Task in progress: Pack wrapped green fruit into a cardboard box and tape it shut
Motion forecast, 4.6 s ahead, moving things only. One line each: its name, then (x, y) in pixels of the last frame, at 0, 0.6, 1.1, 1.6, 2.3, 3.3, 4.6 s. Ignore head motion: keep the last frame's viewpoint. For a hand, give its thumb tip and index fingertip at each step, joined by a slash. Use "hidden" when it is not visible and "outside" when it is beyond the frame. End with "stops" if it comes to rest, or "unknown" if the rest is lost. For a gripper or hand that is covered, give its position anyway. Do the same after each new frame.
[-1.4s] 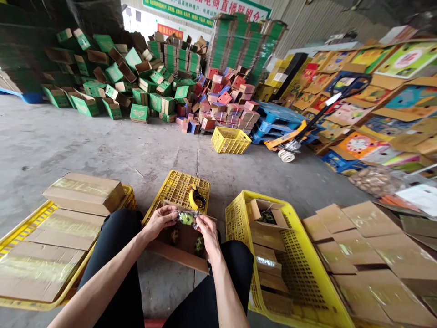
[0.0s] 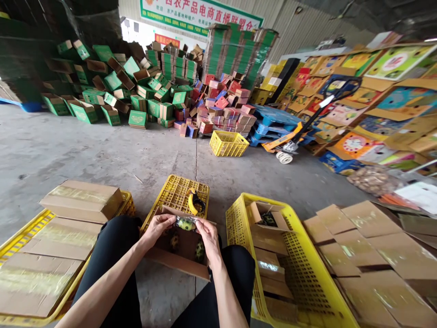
green fruit in clear wrapper: (186, 224) (184, 224) (185, 223) (185, 225) (184, 225) (184, 225) (190, 241)
left hand: (177, 218)/(177, 220) (181, 225)/(183, 219) (179, 219)/(182, 214) (179, 224)/(182, 220) (181, 229)/(182, 220) (180, 230)/(181, 219) (176, 249)/(179, 245)
right hand: (196, 221)/(194, 218) (193, 223)/(191, 218) (192, 225)/(191, 223) (195, 221)/(193, 214) (193, 223)/(192, 221) (193, 223)/(193, 214) (193, 242)/(189, 244)

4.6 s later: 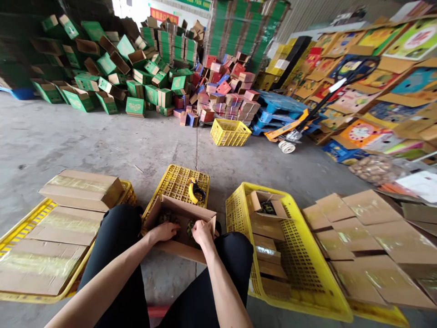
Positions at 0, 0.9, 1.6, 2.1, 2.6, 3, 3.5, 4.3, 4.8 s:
yellow-green fruit in clear wrapper: hidden hidden (177, 224) (187, 216) (189, 214) (189, 215) (189, 214) (188, 212) (184, 215)
left hand: (177, 236)/(180, 232) (177, 233)/(176, 235) (177, 204)/(172, 217) (180, 208)/(180, 209) (181, 209)/(180, 209) (180, 209)/(179, 212) (180, 208)/(180, 205) (178, 205)/(181, 202) (180, 207)/(183, 210)
right hand: (194, 230)/(190, 231) (191, 228)/(188, 223) (188, 217)/(185, 212) (197, 210)/(196, 210) (199, 209)/(200, 209) (200, 209)/(200, 209) (200, 209)/(199, 209) (199, 208)/(199, 210) (195, 209)/(192, 211)

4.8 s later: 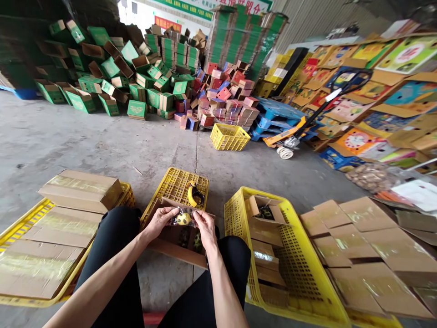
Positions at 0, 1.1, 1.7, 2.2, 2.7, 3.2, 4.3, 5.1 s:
left hand: (179, 210)/(182, 213) (177, 212)/(182, 203) (176, 209)/(179, 215) (176, 207)/(181, 210) (178, 215)/(178, 212) (177, 210)/(174, 215) (173, 203)/(179, 207) (176, 209)/(171, 220)
right hand: (194, 212)/(192, 214) (192, 214)/(187, 212) (192, 213)/(189, 217) (193, 213)/(189, 216) (192, 214)/(191, 211) (192, 214)/(193, 216) (191, 215)/(187, 215) (189, 216)/(189, 226)

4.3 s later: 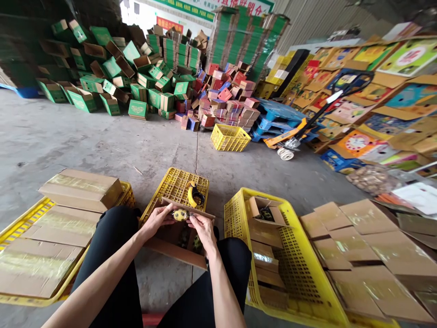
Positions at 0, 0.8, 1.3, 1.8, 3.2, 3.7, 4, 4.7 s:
yellow-green fruit in clear wrapper: (180, 215) (179, 219) (183, 231) hidden hidden hidden hidden hidden
yellow-green fruit in clear wrapper: hidden hidden (166, 220) (174, 219) (183, 215) (183, 215) (185, 214) (182, 216)
left hand: (173, 204)/(178, 208) (176, 209)/(170, 220) (169, 230)/(169, 231) (175, 215)/(176, 215) (175, 207)/(172, 210) (173, 206)/(171, 209) (174, 207)/(172, 210) (173, 206)/(175, 210)
right hand: (191, 216)/(187, 215) (189, 216)/(188, 226) (184, 224)/(181, 224) (183, 224)/(183, 231) (193, 214)/(194, 213) stops

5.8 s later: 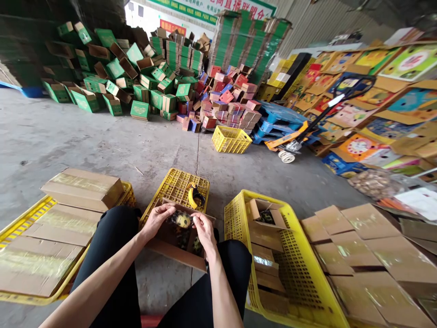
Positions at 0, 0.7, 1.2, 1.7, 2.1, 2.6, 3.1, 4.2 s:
left hand: (174, 208)/(176, 210) (183, 222)/(181, 222) (179, 215)/(182, 207) (176, 211)/(180, 207) (177, 214)/(181, 212) (178, 214)/(181, 219) (178, 220)/(181, 207) (180, 219)/(178, 217)
right hand: (193, 216)/(190, 217) (194, 216)/(191, 220) (198, 214)/(195, 215) (192, 221)/(192, 207) (192, 218)/(190, 212) (193, 217)/(189, 216) (199, 214)/(196, 215) (201, 213)/(198, 216)

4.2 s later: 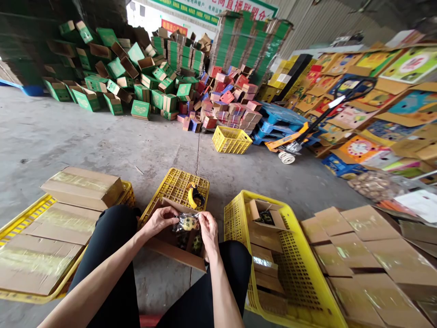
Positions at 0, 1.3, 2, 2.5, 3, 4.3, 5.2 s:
yellow-green fruit in clear wrapper: (188, 222) (181, 227) (181, 223) (181, 220) (182, 220) (180, 226) (180, 221)
left hand: (180, 219)/(177, 217) (180, 217)/(178, 216) (181, 220)/(181, 211) (179, 216)/(180, 206) (179, 217)/(180, 207) (179, 222)/(182, 226) (174, 210)/(183, 220)
right hand: (200, 213)/(198, 216) (194, 215)/(190, 214) (190, 216)/(186, 216) (189, 218)/(185, 221) (191, 216)/(186, 220) (188, 219)/(185, 223) (189, 218)/(185, 216)

